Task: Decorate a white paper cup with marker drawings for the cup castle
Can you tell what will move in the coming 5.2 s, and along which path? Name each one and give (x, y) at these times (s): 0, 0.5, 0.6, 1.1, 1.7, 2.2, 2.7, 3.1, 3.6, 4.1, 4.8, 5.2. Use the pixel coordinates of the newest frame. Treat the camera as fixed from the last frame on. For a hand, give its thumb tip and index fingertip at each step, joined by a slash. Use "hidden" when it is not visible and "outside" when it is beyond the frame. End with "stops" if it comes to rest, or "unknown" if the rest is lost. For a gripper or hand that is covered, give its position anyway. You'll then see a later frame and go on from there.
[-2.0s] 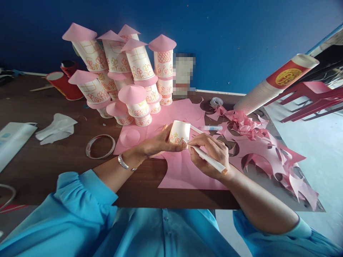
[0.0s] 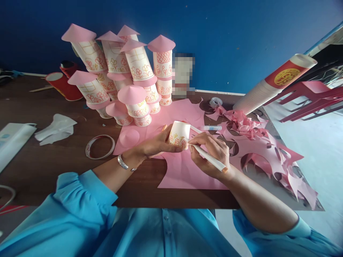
white marker with orange end: (207, 157) (207, 157) (207, 157) (206, 158) (218, 153) (203, 135) (200, 136) (208, 157) (207, 159) (205, 158) (206, 158) (208, 160)
left hand: (186, 149)/(190, 124) (187, 149)/(190, 125) (187, 148)/(190, 124) (187, 150)/(190, 126) (182, 146)/(188, 127) (173, 143)/(184, 131) (180, 148)/(186, 129) (185, 146)/(189, 127) (185, 147)/(189, 126) (188, 147)/(191, 125) (187, 147)/(189, 128) (185, 148)/(186, 131)
right hand: (193, 142)/(190, 146) (193, 143)/(189, 147) (193, 143)/(190, 147) (192, 145)/(189, 149) (200, 141)/(198, 136) (179, 148)/(193, 120) (182, 146)/(191, 118) (195, 146)/(194, 140) (193, 147)/(191, 150) (192, 146)/(190, 150) (193, 146)/(191, 150) (195, 147)/(193, 152)

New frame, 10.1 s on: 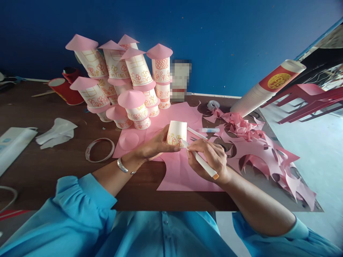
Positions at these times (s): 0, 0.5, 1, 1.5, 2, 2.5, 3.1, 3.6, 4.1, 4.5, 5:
white marker with orange end: (201, 160) (205, 159) (214, 144) (199, 134) (200, 131) (201, 132) (201, 130) (197, 133) (207, 152) (207, 155) (207, 151)
left hand: (184, 149)/(187, 128) (184, 149)/(186, 130) (179, 147)/(186, 126) (171, 146)/(185, 136) (177, 145)/(183, 129) (181, 150)/(182, 128) (178, 146)/(185, 129) (182, 146)/(182, 126) (187, 145)/(172, 127) (187, 149)/(180, 130) (171, 140)/(181, 131)
right hand: (190, 148)/(188, 152) (192, 148)/(191, 149) (201, 142)/(199, 132) (179, 149)/(190, 124) (179, 148)/(193, 119) (179, 147)/(193, 120) (180, 149)/(194, 118) (180, 145)/(186, 123) (197, 145)/(195, 137) (195, 149)/(194, 141) (196, 149)/(197, 137)

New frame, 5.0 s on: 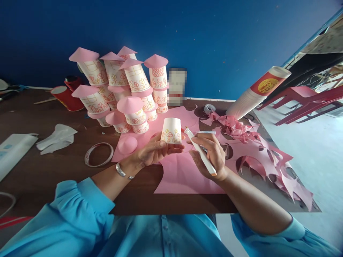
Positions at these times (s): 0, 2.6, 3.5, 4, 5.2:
white paper cup with flower drawings: (171, 131) (175, 138) (173, 134) (174, 138) (175, 139)
left hand: (168, 142)/(178, 134) (183, 152)/(184, 134) (182, 150)/(176, 129) (183, 152)/(180, 131) (179, 154)/(183, 131)

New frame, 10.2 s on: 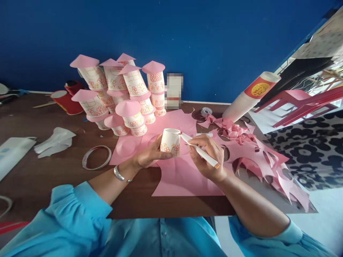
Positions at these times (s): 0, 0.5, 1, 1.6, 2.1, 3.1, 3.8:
white marker with orange end: (201, 151) (202, 151) (201, 152) (204, 156) (196, 163) (195, 162) (198, 158)
right hand: (190, 145)/(188, 145) (190, 144)/(188, 145) (190, 145)/(189, 148) (191, 148)/(189, 150) (185, 154)/(182, 154) (184, 154)/(180, 153) (187, 149)/(185, 150)

